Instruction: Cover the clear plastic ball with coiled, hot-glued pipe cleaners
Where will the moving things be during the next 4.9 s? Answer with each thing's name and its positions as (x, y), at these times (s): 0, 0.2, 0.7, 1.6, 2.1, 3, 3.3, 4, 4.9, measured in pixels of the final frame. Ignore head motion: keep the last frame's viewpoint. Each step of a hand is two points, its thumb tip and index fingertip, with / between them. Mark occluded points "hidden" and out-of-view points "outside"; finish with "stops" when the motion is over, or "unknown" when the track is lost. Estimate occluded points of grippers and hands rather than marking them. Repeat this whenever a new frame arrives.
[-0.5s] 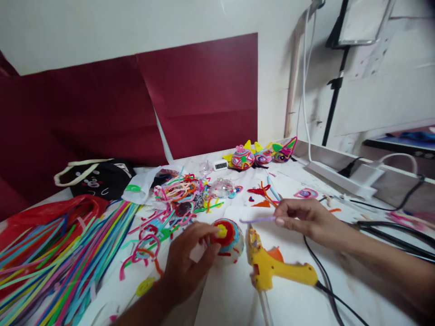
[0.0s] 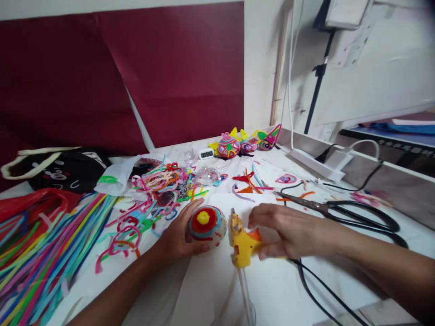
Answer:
plastic ball with yellow, red and blue coils: (207, 226) (207, 226) (207, 226) (202, 216) (203, 218) (203, 219) (202, 219) (205, 219) (206, 219)
yellow hot glue gun: (246, 244) (248, 244) (247, 239) (258, 232) (262, 236) (254, 230) (252, 230) (258, 227) (260, 227)
left hand: (210, 246)/(203, 202) (212, 247)/(203, 202) (213, 246)/(205, 204) (208, 232)/(200, 198) (207, 233)/(200, 200) (203, 234)/(196, 200) (200, 232)/(195, 199) (207, 233)/(198, 200) (208, 235)/(196, 199)
right hand: (257, 254)/(248, 232) (261, 269)/(252, 247) (259, 251)/(254, 242) (270, 268)/(258, 247) (283, 278)/(255, 253) (283, 259)/(250, 251) (281, 256)/(251, 252) (289, 253)/(255, 254) (285, 253)/(253, 250)

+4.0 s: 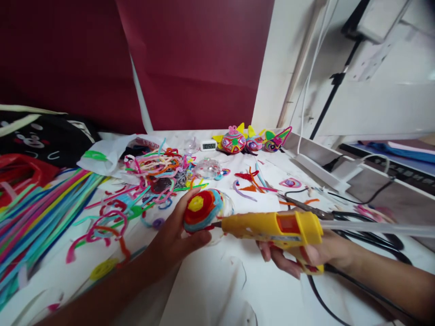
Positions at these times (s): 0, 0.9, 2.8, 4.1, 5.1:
yellow hot glue gun: (277, 229) (279, 229) hidden (287, 239) (283, 250)
right hand: (324, 265)/(267, 260) (315, 265)/(265, 255) unknown

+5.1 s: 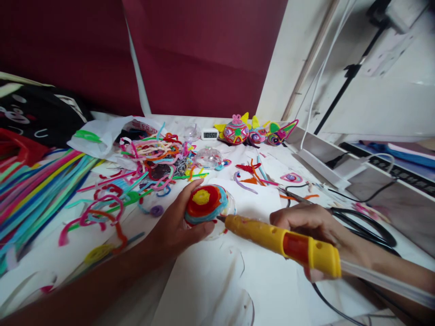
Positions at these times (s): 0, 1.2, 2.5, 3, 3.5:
plastic ball with yellow, red and blue coils: (209, 206) (207, 211) (200, 211) (199, 214) (198, 217)
yellow hot glue gun: (287, 244) (257, 229) (238, 232) (236, 231) (244, 223)
left hand: (215, 220)/(203, 181) (206, 226)/(204, 183) (198, 221)/(197, 193) unknown
right hand: (316, 300)/(288, 261) (268, 242)/(259, 226) (251, 233)/(256, 228) (249, 214)/(248, 225) (265, 198)/(258, 213)

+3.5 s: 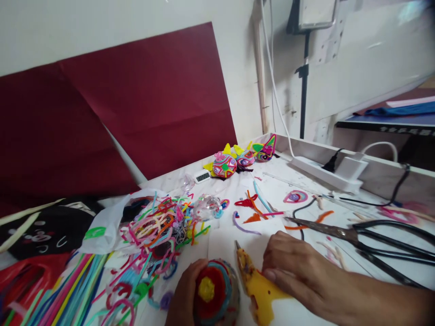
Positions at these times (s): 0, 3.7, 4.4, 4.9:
left hand: (210, 310)/(203, 265) (217, 303)/(211, 266) (217, 297)/(209, 259) (216, 306)/(209, 262)

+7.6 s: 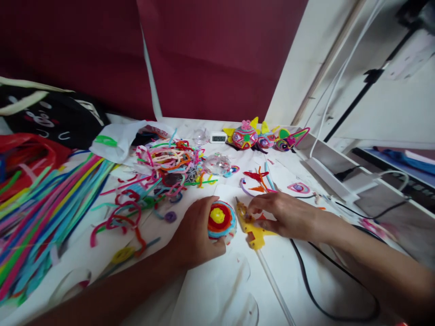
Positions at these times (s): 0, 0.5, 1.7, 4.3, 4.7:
tangle of pink and orange pipe cleaner scraps: (124, 214) (124, 214) (124, 186) (165, 185) (165, 185)
left hand: (217, 235)/(218, 200) (200, 207)/(202, 191) (116, 173)/(103, 171) (180, 153)/(179, 147) (160, 132)/(158, 129)
right hand: (255, 222)/(250, 221) (270, 228)/(264, 224) (276, 232)/(267, 228) unknown

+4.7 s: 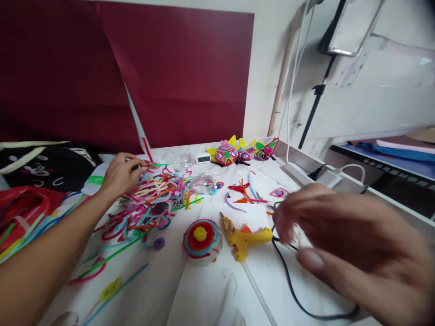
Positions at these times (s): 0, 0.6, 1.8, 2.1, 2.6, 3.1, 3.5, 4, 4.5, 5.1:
long red pipe cleaner: (147, 149) (141, 135) (189, 196) (192, 200) (187, 203) (190, 200) (191, 189) (192, 193) (175, 223) (199, 257)
pink, yellow and blue pipe cleaner coil: hidden hidden hidden hidden (153, 218) (156, 211) (160, 206) (171, 202) (176, 202) (178, 211)
left hand: (147, 166)/(145, 163) (129, 147)/(127, 145) (168, 206)/(170, 209) (170, 210)/(171, 213) (161, 206)/(162, 213) (160, 207)/(164, 207) (158, 201)/(166, 199) (167, 212)/(165, 205) (171, 205)/(169, 207) (176, 209)/(179, 212)

